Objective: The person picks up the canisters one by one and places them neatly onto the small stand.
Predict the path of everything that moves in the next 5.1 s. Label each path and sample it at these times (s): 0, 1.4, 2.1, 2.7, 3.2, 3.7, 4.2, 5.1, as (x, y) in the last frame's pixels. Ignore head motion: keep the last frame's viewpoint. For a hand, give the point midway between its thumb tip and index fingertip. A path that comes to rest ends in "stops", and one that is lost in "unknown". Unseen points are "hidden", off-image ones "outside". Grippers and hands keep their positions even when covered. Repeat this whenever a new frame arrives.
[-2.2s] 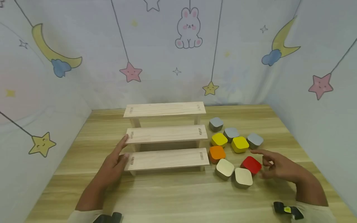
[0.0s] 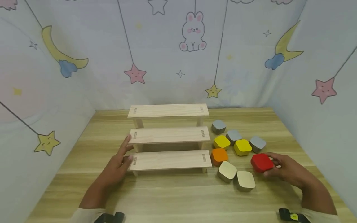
red canister: (262, 163) (234, 123) (193, 102) (168, 101) (152, 103) (142, 105) stops
right hand: (256, 163) (228, 126) (189, 107) (165, 106) (150, 107) (141, 108) (141, 110) (146, 111)

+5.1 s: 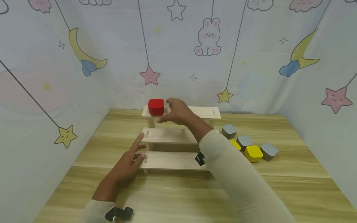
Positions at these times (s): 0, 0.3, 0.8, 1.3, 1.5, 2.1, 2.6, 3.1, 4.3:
right hand: (159, 111) (166, 113) (182, 123) (198, 141) (205, 147) (228, 164) (242, 171) (248, 178) (250, 187)

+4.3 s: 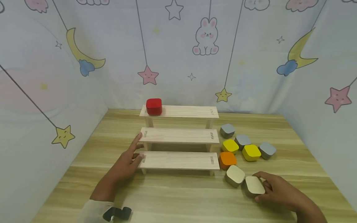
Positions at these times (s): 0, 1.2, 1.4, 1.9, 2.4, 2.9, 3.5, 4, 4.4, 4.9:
beige canister: (254, 186) (260, 176) (259, 171) (251, 158) (234, 147) (220, 130) (198, 114) (187, 109) (184, 106) (182, 107)
right hand: (248, 186) (253, 177) (253, 172) (245, 158) (229, 150) (215, 134) (194, 118) (184, 109) (181, 109) (180, 111)

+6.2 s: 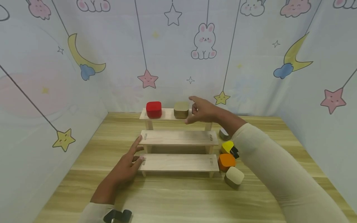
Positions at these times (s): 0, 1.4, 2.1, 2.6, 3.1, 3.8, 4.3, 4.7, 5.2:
beige canister: (234, 177) (234, 177) (234, 177) (234, 177) (234, 177) (235, 177) (236, 177) (238, 177) (244, 167)
right hand: (184, 109) (209, 139) (227, 163) (235, 172) (233, 177) (231, 178) (233, 179) (238, 179) (242, 169)

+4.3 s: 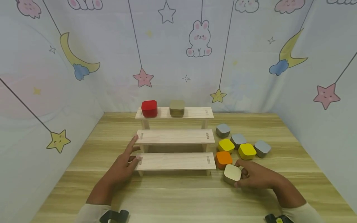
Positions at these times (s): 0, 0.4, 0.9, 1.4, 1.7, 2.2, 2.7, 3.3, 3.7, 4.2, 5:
beige canister: (232, 175) (234, 175) (240, 164) (240, 153) (236, 141) (226, 128) (220, 115) (211, 107) (204, 107) (202, 108) (201, 108)
right hand: (230, 177) (234, 176) (238, 166) (238, 155) (234, 144) (224, 129) (218, 118) (210, 109) (204, 109) (202, 109) (200, 110)

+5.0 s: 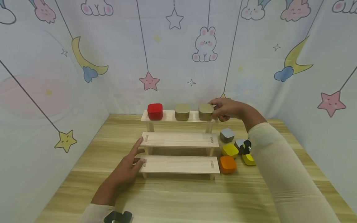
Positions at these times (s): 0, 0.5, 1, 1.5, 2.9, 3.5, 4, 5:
orange canister: (228, 164) (228, 164) (228, 164) (228, 164) (228, 164) (228, 164) (228, 165) (233, 148)
right hand: (205, 114) (211, 113) (219, 119) (225, 136) (225, 161) (224, 161) (224, 161) (233, 146)

